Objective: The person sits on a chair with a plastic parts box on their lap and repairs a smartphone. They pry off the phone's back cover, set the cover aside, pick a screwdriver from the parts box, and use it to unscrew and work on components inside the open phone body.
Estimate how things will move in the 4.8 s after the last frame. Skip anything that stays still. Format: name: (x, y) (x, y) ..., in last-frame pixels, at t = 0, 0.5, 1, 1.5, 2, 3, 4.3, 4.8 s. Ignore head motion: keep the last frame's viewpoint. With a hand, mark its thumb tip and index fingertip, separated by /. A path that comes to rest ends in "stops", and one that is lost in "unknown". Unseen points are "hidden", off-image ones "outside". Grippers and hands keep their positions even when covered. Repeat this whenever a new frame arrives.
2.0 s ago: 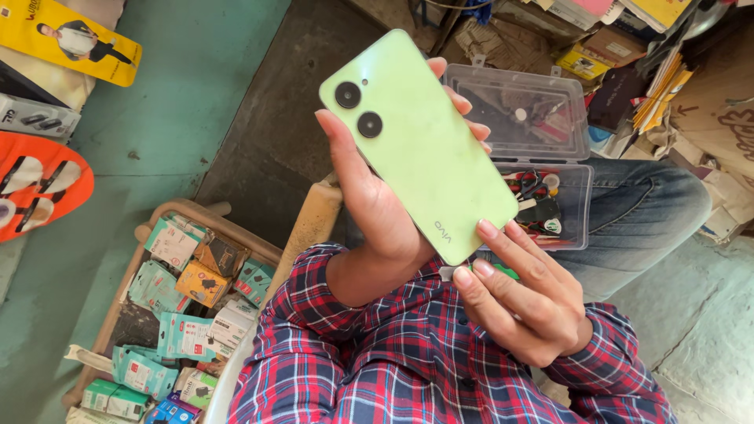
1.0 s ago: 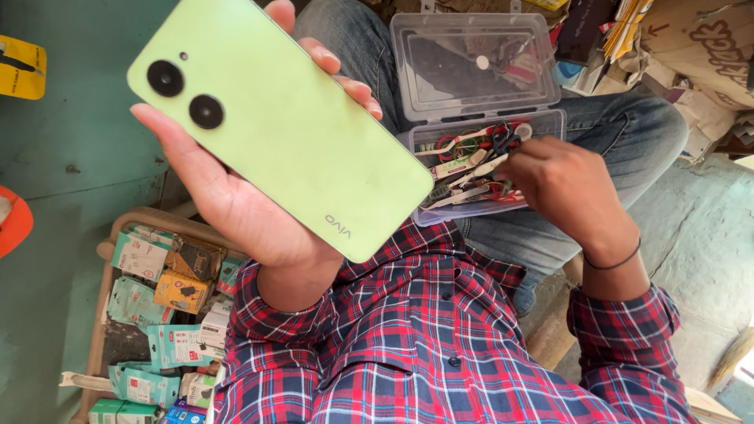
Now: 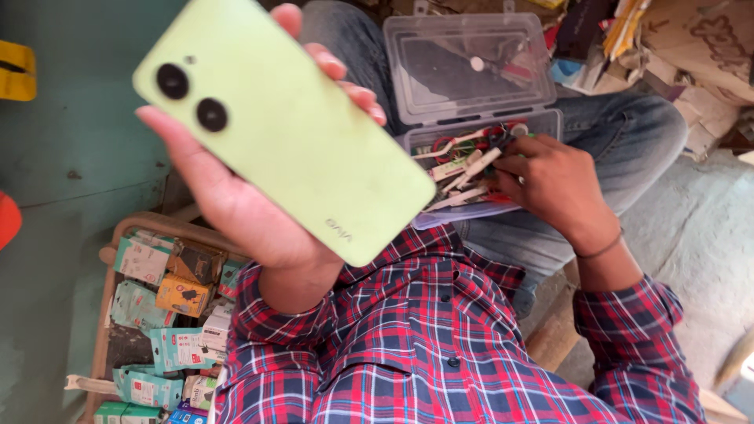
smartphone body: (283, 127) (319, 124) (332, 121) (336, 123) (331, 126) (339, 132) (342, 133) (333, 135)
light green phone back cover: (283, 127) (319, 124) (332, 121) (336, 123) (331, 126) (339, 132) (342, 133) (333, 135)
thin black pry card: hidden (585, 166) (490, 302) (458, 302) (457, 303) (458, 308) (444, 310) (459, 290)
round black camera lens cover: (212, 114) (249, 101) (265, 98) (269, 100) (270, 110) (278, 121) (281, 127) (268, 133)
left hand: (146, 115)/(252, 34) (179, 98)/(305, 33) (192, 94)/(333, 41) (194, 100)/(331, 36) (189, 112)/(327, 41) (203, 125)/(344, 58) (200, 132)/(347, 58) (194, 143)/(322, 50)
right hand: (497, 177)/(500, 168) (613, 151)/(615, 142) (488, 280)/(480, 256) (465, 285)/(447, 262) (462, 294)/(440, 264) (450, 281)/(444, 272) (448, 295)/(442, 286) (453, 283)/(449, 272)

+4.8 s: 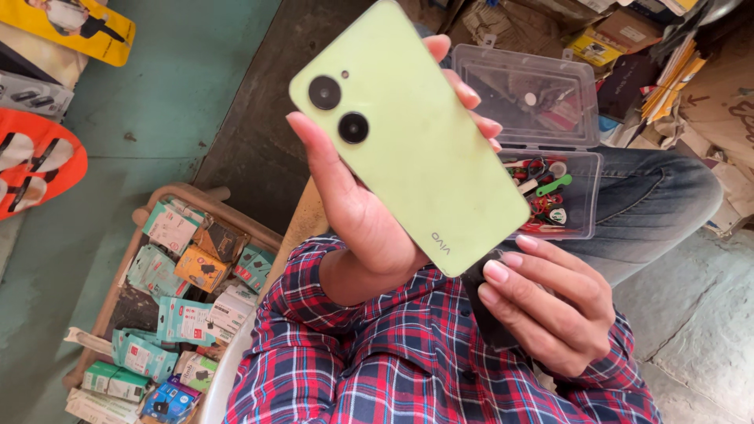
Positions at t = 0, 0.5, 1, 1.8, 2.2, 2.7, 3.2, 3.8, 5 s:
smartphone body: (410, 139) (398, 136) (398, 131) (393, 142) (395, 145) (396, 148) (391, 138) (407, 130) (455, 170)
light green phone back cover: (410, 139) (398, 136) (398, 131) (393, 142) (395, 145) (396, 148) (391, 138) (407, 130) (455, 170)
thin black pry card: (490, 300) (503, 274) (517, 255) (508, 247) (506, 241) (509, 234) (516, 230) (523, 232) (532, 233)
round black camera lens cover: (353, 127) (339, 136) (340, 138) (329, 164) (328, 174) (329, 179) (330, 160) (355, 132) (419, 158)
left hand: (288, 124)/(418, 64) (272, 132)/(415, 73) (269, 137)/(407, 63) (258, 169)/(395, 76) (257, 183)/(395, 80) (258, 186)/(396, 85) (257, 160)/(397, 72) (281, 123)/(441, 77) (364, 133)/(492, 110)
right hand: (483, 294)/(485, 282) (497, 262)/(499, 250) (509, 242)/(519, 231) (529, 211)/(526, 217) (536, 205)/(527, 209) (538, 197)/(532, 201) (529, 191)/(527, 196) (526, 198)/(519, 204) (522, 194)/(527, 196)

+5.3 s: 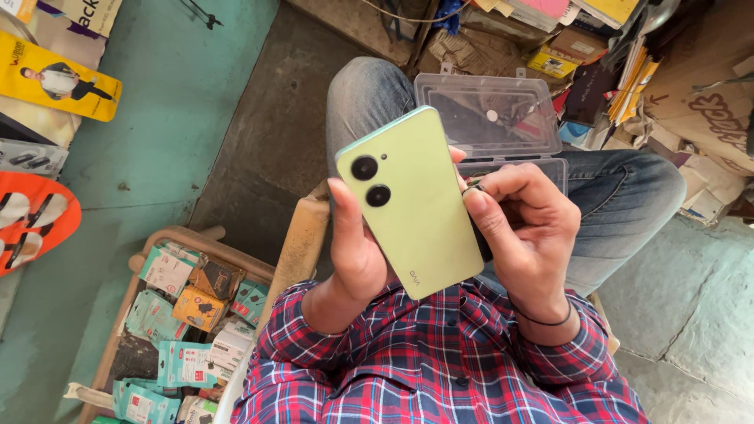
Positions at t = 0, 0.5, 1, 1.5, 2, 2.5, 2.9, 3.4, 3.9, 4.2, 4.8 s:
smartphone body: (410, 201) (421, 197) (408, 194) (420, 204) (419, 207) (418, 210) (418, 215) (424, 221) (426, 221) (426, 223) (446, 242)
light green phone back cover: (410, 201) (421, 197) (408, 194) (420, 204) (419, 207) (418, 210) (418, 215) (424, 221) (426, 221) (426, 223) (446, 245)
thin black pry card: (484, 236) (497, 225) (504, 206) (477, 193) (471, 183) (469, 181) (506, 149) (487, 185) (479, 190) (514, 167) (511, 172)
round black camera lens cover: (378, 196) (386, 192) (375, 192) (392, 198) (393, 202) (393, 202) (394, 207) (398, 213) (400, 216) (400, 218) (431, 226)
left hand: (326, 180)/(430, 157) (331, 181)/(437, 157) (330, 185)/(426, 162) (352, 187)/(428, 154) (351, 189)/(438, 159) (349, 186)/(439, 162) (352, 190)/(458, 178) (355, 197)/(458, 180) (360, 204)/(456, 183) (360, 204)/(461, 184) (400, 205)/(478, 226)
right hand: (475, 196)/(480, 198) (485, 188)/(494, 198) (467, 179)/(477, 187) (467, 145)/(476, 159) (467, 134)/(479, 147) (468, 132)/(481, 135) (470, 132)/(489, 139) (482, 147)/(493, 157) (480, 149)/(493, 162) (475, 148)/(494, 147) (463, 180)/(472, 170)

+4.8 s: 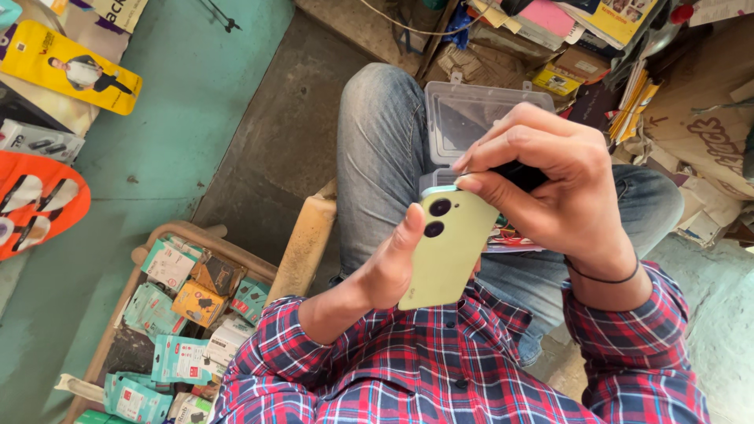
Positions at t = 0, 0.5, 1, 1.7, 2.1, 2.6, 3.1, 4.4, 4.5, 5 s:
smartphone body: (448, 245) (447, 258) (446, 308) (440, 333) (440, 335) (441, 343) (442, 330) (392, 205) (393, 205) (400, 195)
light green phone back cover: (448, 247) (447, 260) (446, 308) (440, 333) (440, 335) (441, 343) (442, 330) (392, 208) (395, 209) (392, 231)
thin black pry card: (516, 177) (506, 192) (482, 240) (452, 264) (446, 271) (433, 289) (453, 258) (483, 267) (483, 273) (481, 295)
round black camera lens cover: (434, 228) (436, 239) (441, 285) (438, 306) (440, 309) (444, 311) (441, 306) (356, 204) (360, 204) hidden
left hand: (405, 206)/(480, 231) (412, 216)/(479, 245) (415, 254)/(477, 291) (424, 279)/(473, 318) (430, 284)/(474, 319) (447, 304)/(474, 327) (419, 283)/(473, 316) (306, 195)/(419, 184) (310, 194)/(423, 183) (318, 184)/(423, 175)
right hand: (468, 183)/(477, 173) (455, 195)/(470, 187) (451, 256)/(452, 249) (436, 288)/(426, 284) (439, 295)/(428, 292) (432, 319)/(420, 312) (427, 292)/(427, 281) (450, 272)/(461, 246) (447, 272)/(457, 252) (439, 293)/(453, 278)

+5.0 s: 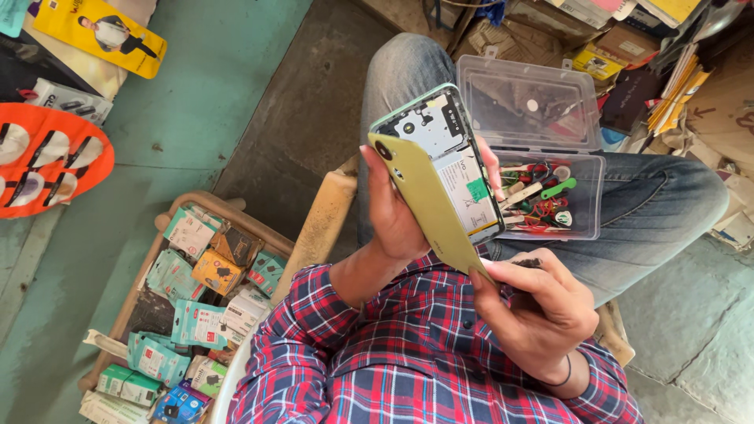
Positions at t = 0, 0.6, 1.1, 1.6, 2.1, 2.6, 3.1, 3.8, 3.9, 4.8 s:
smartphone body: (443, 165) (453, 166) (457, 156) (470, 148) (459, 159) (461, 159) (460, 160) (457, 163) (457, 163) (463, 151)
light green phone back cover: (429, 205) (457, 177) (465, 182) (462, 191) (427, 205) (411, 212) (407, 212) (406, 214) (406, 214) (479, 168)
thin black pry card: (522, 277) (533, 256) (535, 255) (526, 268) (494, 285) (475, 298) (469, 304) (470, 309) (470, 308) (549, 232)
left hand: (355, 149)/(470, 144) (381, 135)/(488, 150) (386, 124)/(501, 146) (396, 122)/(504, 144) (400, 129)/(503, 144) (440, 146)/(513, 149) (442, 144)/(511, 149) (436, 146)/(506, 152) (436, 147)/(506, 153) (395, 120)/(490, 114)
right hand: (475, 273)/(492, 257) (493, 248)/(515, 231) (488, 238)/(504, 232) (483, 248)/(500, 241) (459, 270)/(464, 262) (434, 288)/(448, 272) (430, 285)/(440, 274) (435, 287)/(442, 278) (434, 288)/(442, 280) (510, 233)/(521, 240)

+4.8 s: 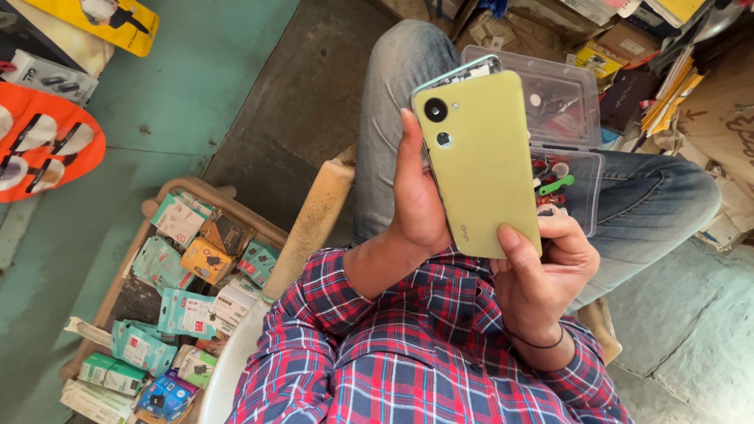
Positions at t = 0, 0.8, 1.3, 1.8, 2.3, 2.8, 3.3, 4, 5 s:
smartphone body: (465, 147) (449, 144) (433, 141) (382, 166) (362, 174) (324, 164) (331, 171) (390, 210) (394, 215)
light green phone back cover: (481, 165) (527, 164) (553, 171) (497, 124) (441, 111) (399, 110) (398, 102) (462, 154) (469, 155)
thin black pry card: (545, 230) hidden hidden (571, 231) (505, 222) hidden hidden (558, 121) (561, 132)
round black camera lens cover: hidden hidden hidden hidden hidden (403, 226) (429, 194) (487, 123) (504, 130)
left hand: (400, 114)/(494, 112) (396, 108)/(471, 98) (365, 99)/(473, 119) (300, 141)/(402, 107) (284, 144)/(384, 109) (247, 141)/(345, 111) (257, 144)/(358, 113) (333, 189)/(426, 163) (336, 210)/(430, 174)
right hand: (508, 230)/(518, 236) (540, 227)/(540, 240) (551, 234)/(543, 228) (533, 196)/(540, 194) (450, 201)/(464, 193) (425, 236)/(416, 219) (402, 233)/(402, 227) (493, 123)/(507, 110) (510, 131)/(522, 113)

